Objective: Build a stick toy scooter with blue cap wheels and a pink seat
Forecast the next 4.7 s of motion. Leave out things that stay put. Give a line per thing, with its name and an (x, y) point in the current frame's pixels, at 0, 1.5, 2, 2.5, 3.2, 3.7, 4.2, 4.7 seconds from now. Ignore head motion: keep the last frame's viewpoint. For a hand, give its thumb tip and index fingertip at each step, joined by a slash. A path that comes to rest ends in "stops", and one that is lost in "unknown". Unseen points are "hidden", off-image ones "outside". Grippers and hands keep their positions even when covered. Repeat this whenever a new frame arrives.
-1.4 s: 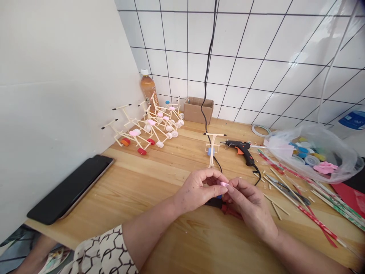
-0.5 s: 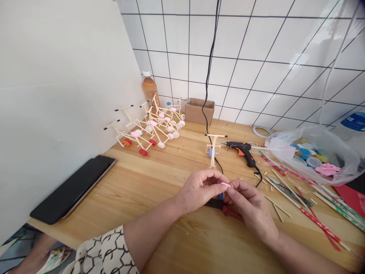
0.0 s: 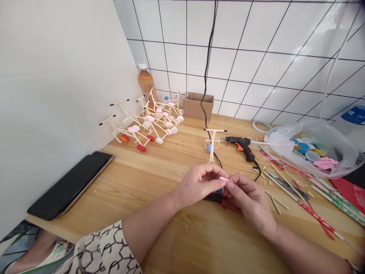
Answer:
small pink seat piece: (224, 179) (224, 182) (224, 184) (225, 184) (224, 183) (221, 178) (224, 187) (227, 185)
left hand: (229, 183)/(228, 180) (229, 185)/(229, 183) (230, 190)/(228, 187) (231, 189)/(230, 187) (233, 192)/(229, 186) (230, 188)/(227, 184) (227, 185)/(226, 184) (230, 190)/(228, 187)

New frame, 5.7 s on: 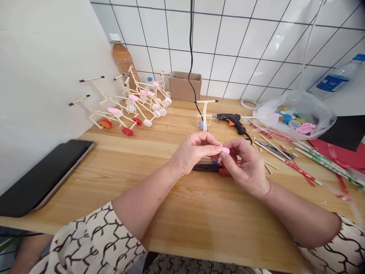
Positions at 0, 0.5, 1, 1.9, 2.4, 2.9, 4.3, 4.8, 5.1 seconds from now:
small pink seat piece: (225, 151) (224, 146) (223, 147) (223, 146) (223, 148) (220, 146) (224, 147) (223, 144) (224, 141)
left hand: (225, 149)/(220, 150) (225, 145)/(224, 146) (225, 146)/(223, 147) (227, 148)/(225, 148) (225, 145)/(222, 145) (229, 151)/(227, 149) (226, 148)/(225, 148) (223, 141)/(222, 141) (227, 146)/(222, 147)
right hand: (219, 154)/(223, 152) (227, 143)/(224, 151) (222, 147)/(221, 154) (224, 147)/(223, 155) (224, 146)/(223, 153) (224, 147)/(222, 156) (223, 148)/(223, 157) (225, 144)/(224, 151) (226, 143)/(224, 149)

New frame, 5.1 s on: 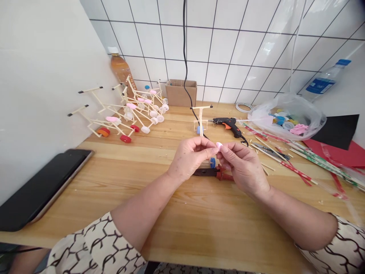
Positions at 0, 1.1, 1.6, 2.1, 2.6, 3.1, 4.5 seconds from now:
left hand: (222, 150)/(218, 151) (222, 150)/(216, 151) (219, 146)/(218, 144) (220, 149)/(219, 148) (222, 149)/(223, 145) (222, 147)/(220, 145) (222, 149)/(221, 149)

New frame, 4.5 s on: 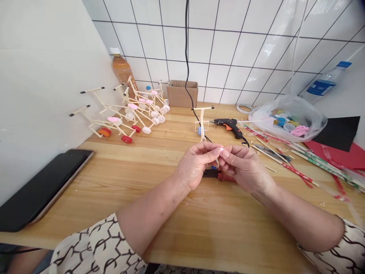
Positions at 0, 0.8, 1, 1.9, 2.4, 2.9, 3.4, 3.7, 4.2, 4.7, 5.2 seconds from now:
small pink seat piece: (221, 150) (221, 147) (221, 150) (222, 152) (223, 152) (224, 154) (225, 156) stops
left hand: (224, 150)/(223, 150) (222, 148)/(224, 145) (221, 147)/(224, 147) (225, 152)/(225, 151) (225, 153)/(224, 153) (225, 153)/(224, 150) (227, 156)/(227, 151) (229, 158)/(228, 158) (227, 154)/(225, 157) (227, 156)/(222, 160) (227, 157)/(227, 155)
right hand: (221, 151)/(221, 158) (221, 149)/(221, 158) (226, 143)/(221, 157) (223, 149)/(222, 160) (224, 153)/(222, 163) (227, 151)/(223, 161) (227, 156)/(226, 165) (226, 158)/(225, 167) (226, 159)/(225, 166) (224, 159)/(223, 166) (227, 158)/(224, 165)

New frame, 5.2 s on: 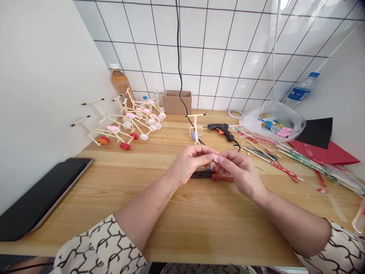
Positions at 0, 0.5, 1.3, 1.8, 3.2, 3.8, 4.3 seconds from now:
small pink seat piece: (216, 158) (217, 159) (215, 160) (215, 159) (219, 151) (208, 162) (179, 150)
left hand: (217, 157)/(217, 156) (218, 159)/(216, 158) (216, 156)/(217, 157) (216, 156)/(218, 156) (211, 151)/(210, 149) (210, 166)/(209, 157) (184, 151)/(185, 151)
right hand: (217, 158)/(216, 164) (214, 162)/(216, 165) (216, 167)/(217, 166) (221, 160)/(218, 165) (221, 151)/(219, 158) (210, 162)/(211, 169) (208, 153)/(209, 153)

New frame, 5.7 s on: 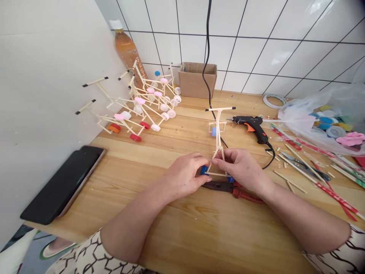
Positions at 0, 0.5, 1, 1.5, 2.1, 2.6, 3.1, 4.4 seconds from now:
stick scooter with blue wheels: (218, 145) (220, 145) (221, 142) (224, 140) (227, 136) (226, 136) (224, 137) (229, 135)
blue bottle cap wheel: (204, 170) (205, 170) (208, 169) (211, 171) (214, 165) (214, 165) (213, 168) (211, 158)
left hand: (210, 179)/(209, 171) (210, 180)/(210, 170) (218, 182)/(218, 170) (219, 184)/(218, 168) (221, 176)/(218, 164) (222, 178)/(217, 163) (221, 183)/(213, 167) (219, 165)/(215, 157)
right hand: (212, 160)/(215, 167) (212, 158)/(216, 165) (214, 173)/(214, 163) (215, 172)/(216, 164) (215, 168)/(217, 160) (216, 171)/(218, 160) (217, 172)/(217, 162) (216, 166)/(219, 160)

